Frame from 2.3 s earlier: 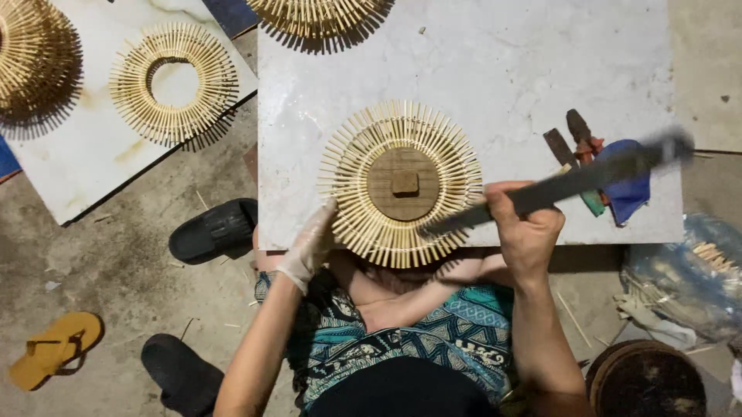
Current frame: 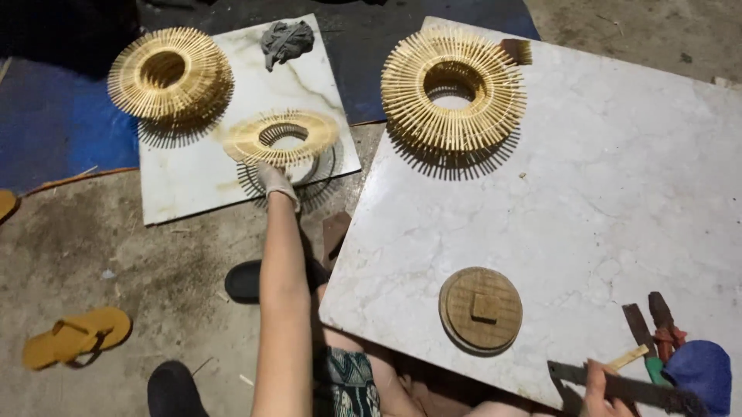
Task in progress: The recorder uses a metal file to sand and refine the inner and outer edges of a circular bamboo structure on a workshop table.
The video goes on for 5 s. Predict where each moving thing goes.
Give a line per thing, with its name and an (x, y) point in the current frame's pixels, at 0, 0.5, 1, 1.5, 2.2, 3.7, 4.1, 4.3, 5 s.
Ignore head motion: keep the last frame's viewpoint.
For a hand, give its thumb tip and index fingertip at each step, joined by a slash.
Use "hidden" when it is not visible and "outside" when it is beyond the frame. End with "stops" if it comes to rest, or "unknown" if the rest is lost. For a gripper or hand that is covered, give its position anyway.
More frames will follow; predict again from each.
bamboo spoke ring: (282, 137) (292, 116) (506, 223) (540, 243) (553, 260) (539, 258) (549, 262) (557, 274) (533, 237)
flat metal file: hidden (553, 370) (545, 356) (534, 365) (536, 373) (524, 386) (549, 395) (535, 406) outside
left hand: (259, 163)/(272, 165) (236, 182)/(256, 176) (414, 258)/(420, 257) (444, 278)/(457, 268) (457, 295)/(465, 289) (450, 277)/(452, 267) (455, 282)/(460, 273) (460, 297)/(467, 283) (450, 276)/(451, 261)

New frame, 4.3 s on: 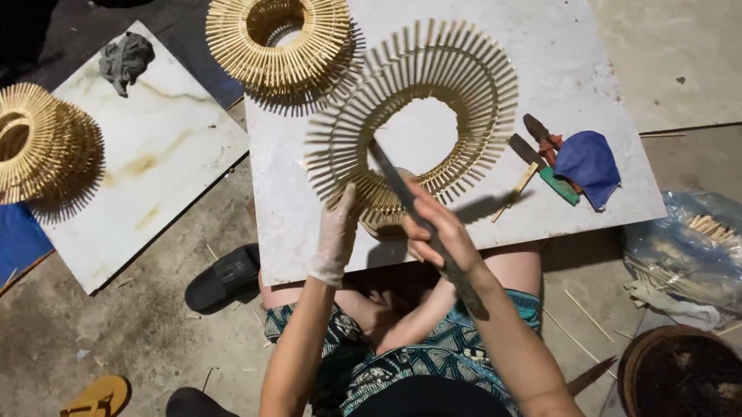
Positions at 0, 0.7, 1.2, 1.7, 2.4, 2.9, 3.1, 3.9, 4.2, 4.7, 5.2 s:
bamboo spoke ring: (413, 127) (379, 108) (385, 122) (388, 123) (375, 128) (315, 131) (284, 135) (359, 207) (361, 208) (365, 217) (369, 224)
flat metal file: (428, 228) (461, 205) (427, 208) (425, 202) (410, 214) (411, 217) (418, 265) (464, 183) (453, 181) stops
left hand: (349, 187)/(357, 177) (330, 174)/(330, 163) (330, 178)/(332, 168) (330, 179)/(337, 172) (313, 183)/(316, 171) (270, 185)/(274, 183) (234, 191)/(243, 186) (349, 265)/(353, 244) (339, 246)/(328, 218) (346, 241)/(316, 212) (349, 245)/(319, 214)
right hand: (422, 198)/(401, 174) (443, 191)/(429, 155) (423, 194)/(408, 166) (419, 201)/(406, 175) (409, 222)/(396, 195) (410, 234)/(398, 207) (407, 266)/(396, 244) (468, 192)/(475, 165) (445, 185)/(449, 173) (366, 179)/(388, 182) (356, 191)/(380, 184)

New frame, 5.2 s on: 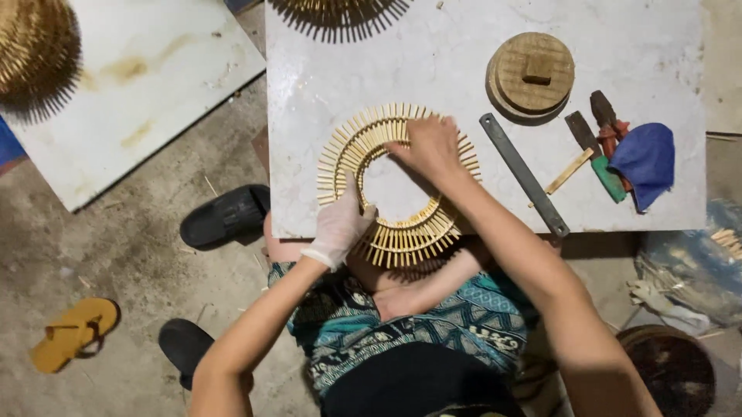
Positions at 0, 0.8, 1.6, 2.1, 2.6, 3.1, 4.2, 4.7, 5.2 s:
bamboo spoke ring: (398, 185) (400, 188) (404, 170) (408, 178) (397, 178) (405, 190) (410, 188) (411, 197) (412, 196)
left hand: (373, 208)/(341, 167) (387, 237)/(353, 211) (368, 167)/(365, 133) (374, 185)/(361, 153) (352, 176)/(347, 151) (359, 213)/(346, 190) (371, 199)/(349, 164) (376, 199)/(373, 169) (372, 198)/(362, 170)
right hand: (388, 145)/(416, 140) (414, 150)/(425, 143) (443, 154)/(453, 146) (399, 140)/(424, 126) (441, 140)/(447, 143) (427, 142)/(437, 145) (446, 159)/(448, 145) (421, 157)/(438, 163) (499, 99)/(511, 92)

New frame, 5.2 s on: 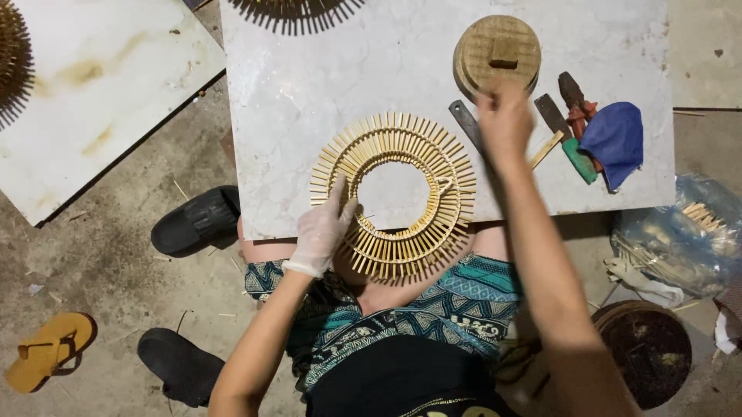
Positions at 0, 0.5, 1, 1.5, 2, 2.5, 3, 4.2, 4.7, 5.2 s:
bamboo spoke ring: (393, 196) (336, 179) (374, 159) (389, 158) (390, 161) (388, 156) (385, 149) (378, 167) (371, 108) (404, 104)
flat metal file: (481, 145) (481, 145) (481, 145) (481, 145) (481, 145) (481, 145) (481, 145) (510, 155) (521, 249) (481, 283)
round wooden mold with square knob: (500, 57) (487, 70) (388, 167) stops
left hand: (353, 199)/(342, 172) (288, 198)/(272, 175) (318, 170)/(306, 146) (347, 161)/(342, 134) (406, 174)/(383, 130) (400, 161)/(382, 132) (399, 156)/(382, 127) (313, 128)/(308, 135) (269, 140)/(297, 126) (310, 163)/(330, 137)
right hand: (473, 97)/(484, 90) (476, 73)/(497, 48) (489, 131)/(472, 122) (461, 169)/(469, 155) (426, 149)/(470, 105) (426, 144)/(465, 103) (425, 138)/(463, 98) (488, 160)/(509, 147) (458, 212)/(445, 173) (440, 192)/(422, 191)

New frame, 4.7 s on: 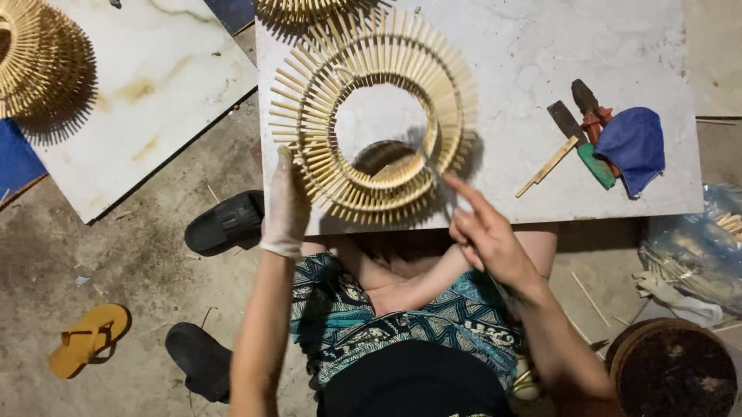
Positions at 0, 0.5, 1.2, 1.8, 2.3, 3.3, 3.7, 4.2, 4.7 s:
bamboo spoke ring: (377, 122) (407, 117) (412, 120) (404, 113) (414, 109) (396, 99) (405, 100) (413, 105) (373, 156)
flat metal file: (464, 220) (430, 242) (466, 225) (441, 223) (438, 213) (423, 229) (442, 218) (429, 216) (544, 186)
left hand: (283, 150)/(310, 139) (318, 170)/(339, 149) (310, 168)/(327, 146) (315, 170)/(334, 148) (336, 185)/(341, 156) (316, 164)/(340, 145) (335, 164)/(355, 148) (334, 160)/(358, 145) (295, 173)/(318, 168)
right hand: (456, 216)/(446, 181) (440, 197)/(425, 199) (443, 216)/(429, 183) (425, 203)/(415, 180) (432, 186)/(416, 162) (434, 198)/(428, 183) (428, 197)/(413, 169) (426, 189)/(414, 161) (528, 169)/(546, 143)

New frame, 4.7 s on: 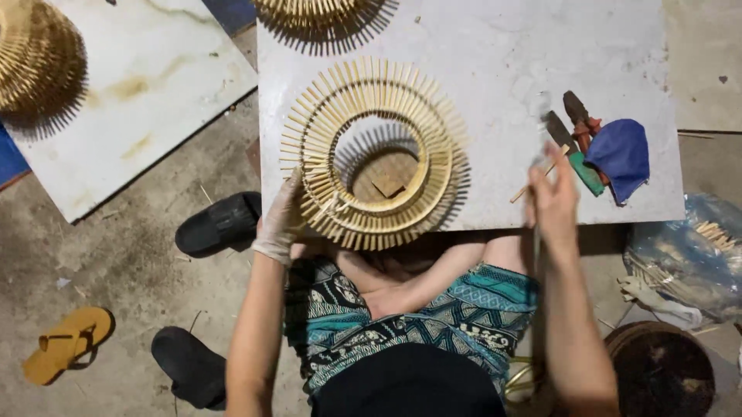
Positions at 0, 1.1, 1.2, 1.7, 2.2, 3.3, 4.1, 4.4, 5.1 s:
bamboo spoke ring: (374, 155) (382, 192) (384, 185) (384, 179) (386, 180) (387, 181) (376, 182) stops
flat metal file: (543, 185) (512, 154) (512, 154) (512, 154) (512, 154) (512, 154) (506, 158) (508, 174) (478, 202)
left hand: (297, 169)/(319, 165) (364, 229)/(334, 197) (366, 227)/(335, 195) (355, 223)/(339, 196) (349, 194)/(336, 157) (359, 191)/(343, 149) (398, 197)/(386, 141) (387, 194)/(389, 143) (387, 193)/(389, 146)
right hand: (526, 170)/(542, 146) (382, 152)/(403, 148) (381, 151)/(401, 150) (404, 121)/(412, 122) (424, 162)/(425, 153) (428, 164)/(435, 154) (491, 160)/(507, 145) (491, 176)/(500, 166) (458, 183)/(449, 180)

